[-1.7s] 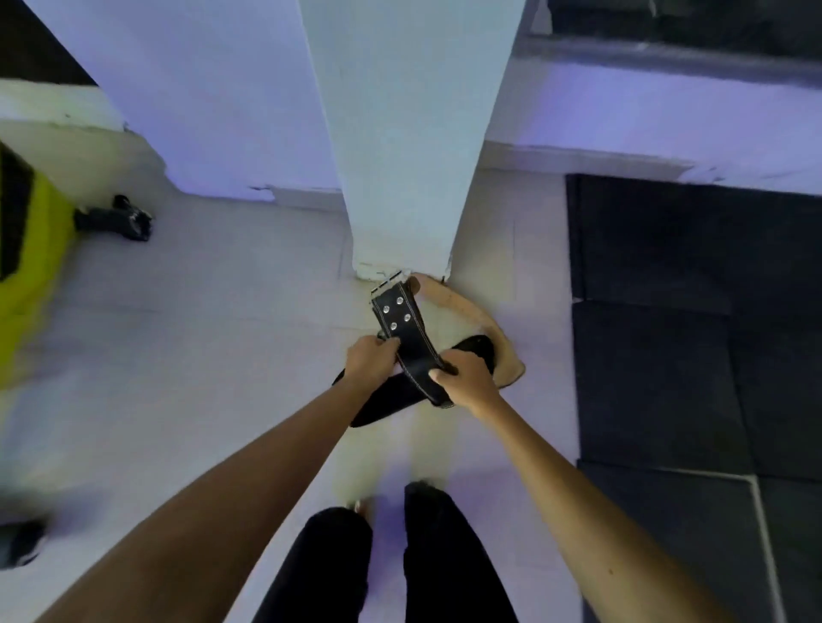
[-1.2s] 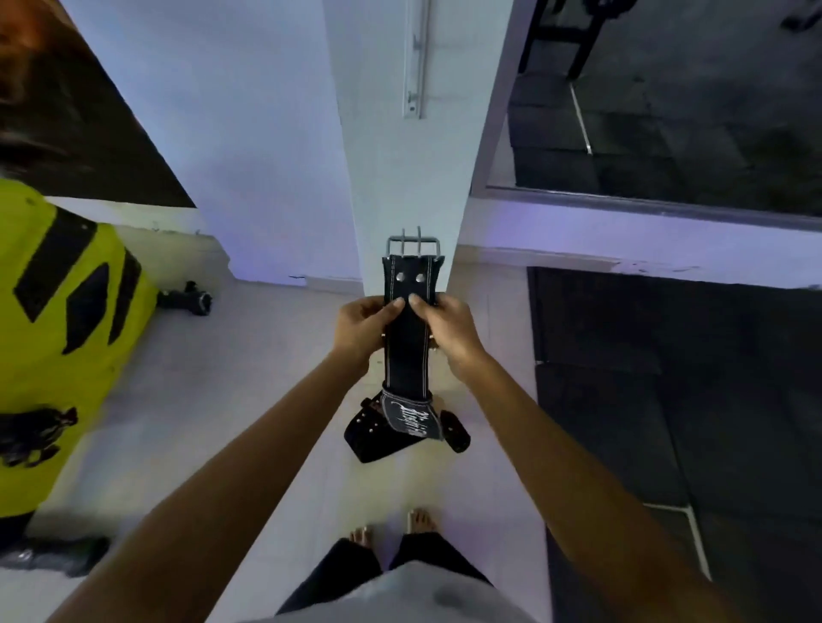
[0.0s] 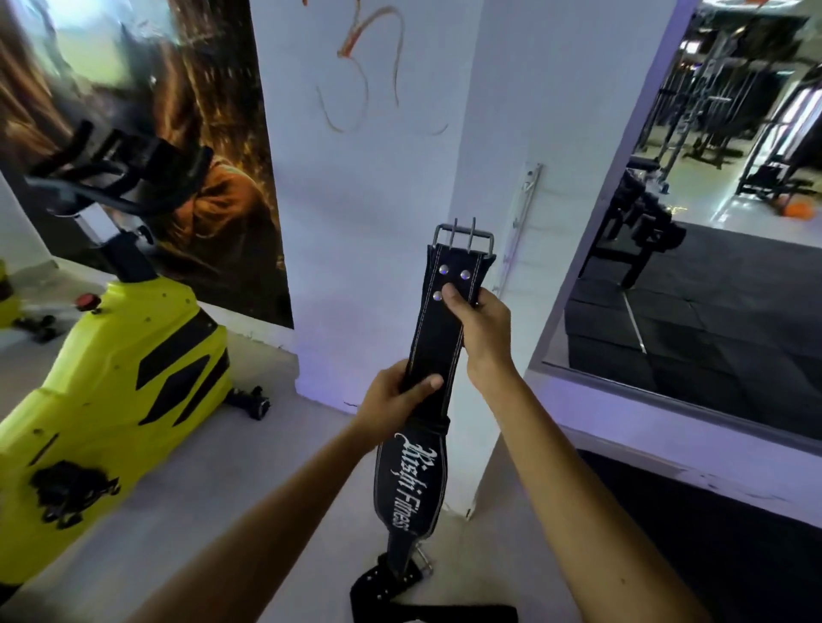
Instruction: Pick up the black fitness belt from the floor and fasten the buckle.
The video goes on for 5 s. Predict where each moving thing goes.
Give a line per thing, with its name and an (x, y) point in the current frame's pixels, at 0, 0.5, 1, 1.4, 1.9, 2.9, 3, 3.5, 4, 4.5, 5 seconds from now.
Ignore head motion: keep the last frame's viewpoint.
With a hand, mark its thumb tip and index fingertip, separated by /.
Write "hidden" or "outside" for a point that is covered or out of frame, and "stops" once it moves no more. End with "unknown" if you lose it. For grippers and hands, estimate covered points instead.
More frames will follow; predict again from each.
black Rishi Fitness leather belt: (411, 475) (418, 483) (403, 507) (410, 537) (403, 547) (439, 541) (442, 551) (467, 541) (477, 455) (487, 297) (530, 188)
left hand: (441, 374)/(438, 378) (418, 372)/(426, 381) (416, 356)/(395, 279) (428, 374)/(430, 345) (430, 360)/(430, 339) (452, 347)/(445, 311) (455, 348)/(436, 299) (491, 348)/(486, 325) (501, 266)/(497, 246) (524, 125)/(514, 71) outside
right hand: (442, 292)/(441, 289) (437, 307)/(437, 302) (425, 350)/(430, 329) (436, 348)/(448, 332) (440, 358)/(458, 341) (472, 345)/(474, 328) (475, 346)/(507, 308) (505, 343)/(520, 325) (520, 262)/(528, 250) (544, 121)/(572, 93) outside

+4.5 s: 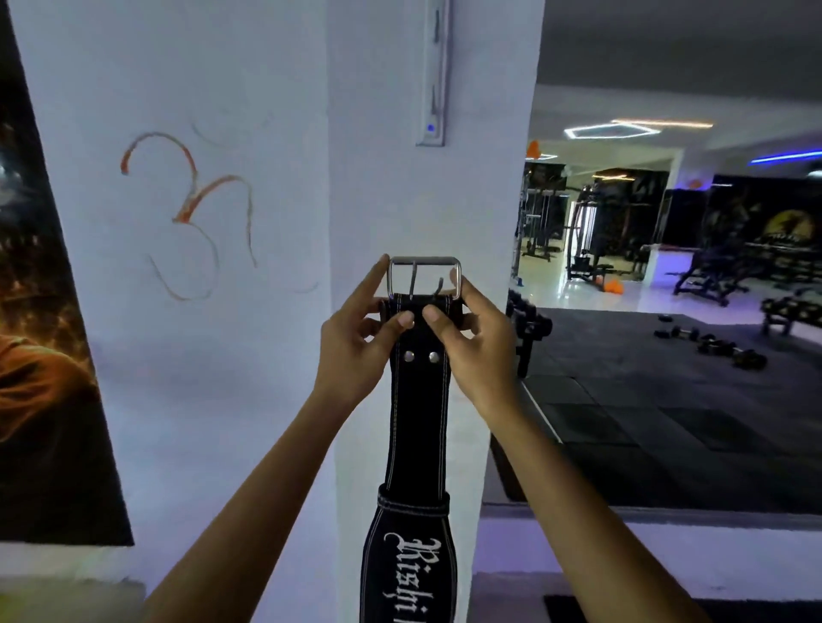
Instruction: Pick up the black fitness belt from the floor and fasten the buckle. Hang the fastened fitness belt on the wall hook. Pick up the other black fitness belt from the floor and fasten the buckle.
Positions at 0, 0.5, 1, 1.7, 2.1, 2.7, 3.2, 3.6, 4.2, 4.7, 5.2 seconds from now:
black Rishi Fitness leather belt: (410, 565) (431, 383) (445, 326) (416, 350) (415, 380) (424, 386) stops
left hand: (406, 313)/(379, 254) (423, 121)/(395, 64) (424, 52)/(402, 20) (427, 136)/(421, 151) (409, 241)/(406, 237) (371, 305)/(376, 305) (296, 560)/(303, 572) outside outside outside outside
right hand: (429, 305)/(452, 269) (444, 108)/(456, 91) (448, 28)/(449, 58) (439, 148)/(442, 163) (437, 237)/(441, 228) (433, 290)/(458, 272) (322, 553)/(327, 555) outside outside outside outside

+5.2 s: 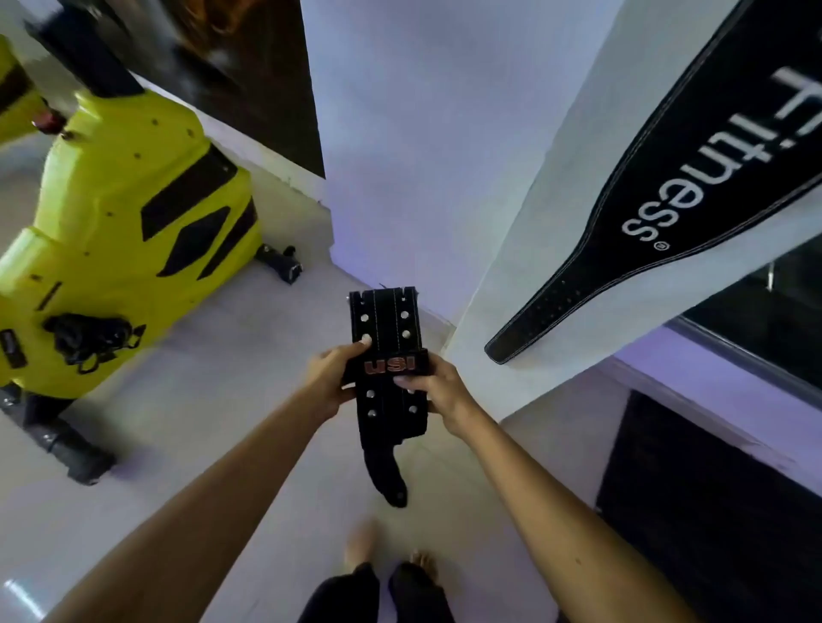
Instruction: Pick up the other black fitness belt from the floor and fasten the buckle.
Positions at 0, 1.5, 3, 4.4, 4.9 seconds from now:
black USI fitness belt: (383, 430) (425, 446) (487, 570) (456, 558) (472, 557)
left hand: (373, 343)/(369, 353) (420, 379)/(413, 360) (441, 312)/(464, 263) (460, 283)/(478, 290) (462, 301)/(423, 240)
right hand: (396, 385)/(397, 363) (430, 259)/(423, 245) (521, 308)/(506, 256) (498, 333)/(516, 296) (508, 310)/(573, 229)

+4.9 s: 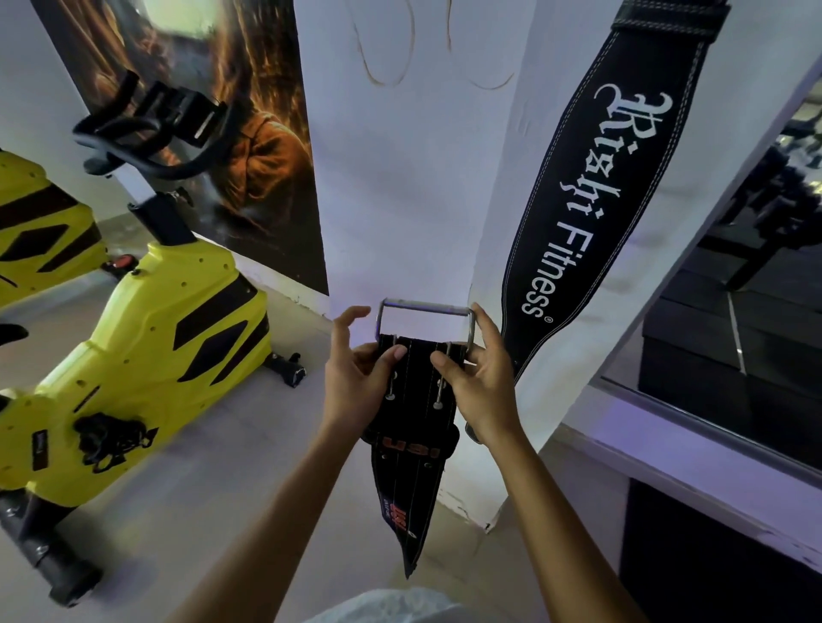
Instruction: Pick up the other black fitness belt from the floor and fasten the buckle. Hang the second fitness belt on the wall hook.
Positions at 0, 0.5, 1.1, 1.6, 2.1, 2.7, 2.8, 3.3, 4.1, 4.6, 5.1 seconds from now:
black USI fitness belt: (406, 495) (450, 453) (599, 249) (680, 61) (645, 47) (621, 111) (616, 129) (617, 144) (609, 152) (604, 165) (604, 158)
left hand: (403, 348)/(378, 314) (487, 261)/(477, 208) outside outside outside outside outside (593, 69)/(606, 106) (573, 153)/(569, 155) (541, 237)/(538, 239) (551, 242)/(528, 211)
right hand: (433, 354)/(465, 305) (525, 279)/(591, 222) outside unknown

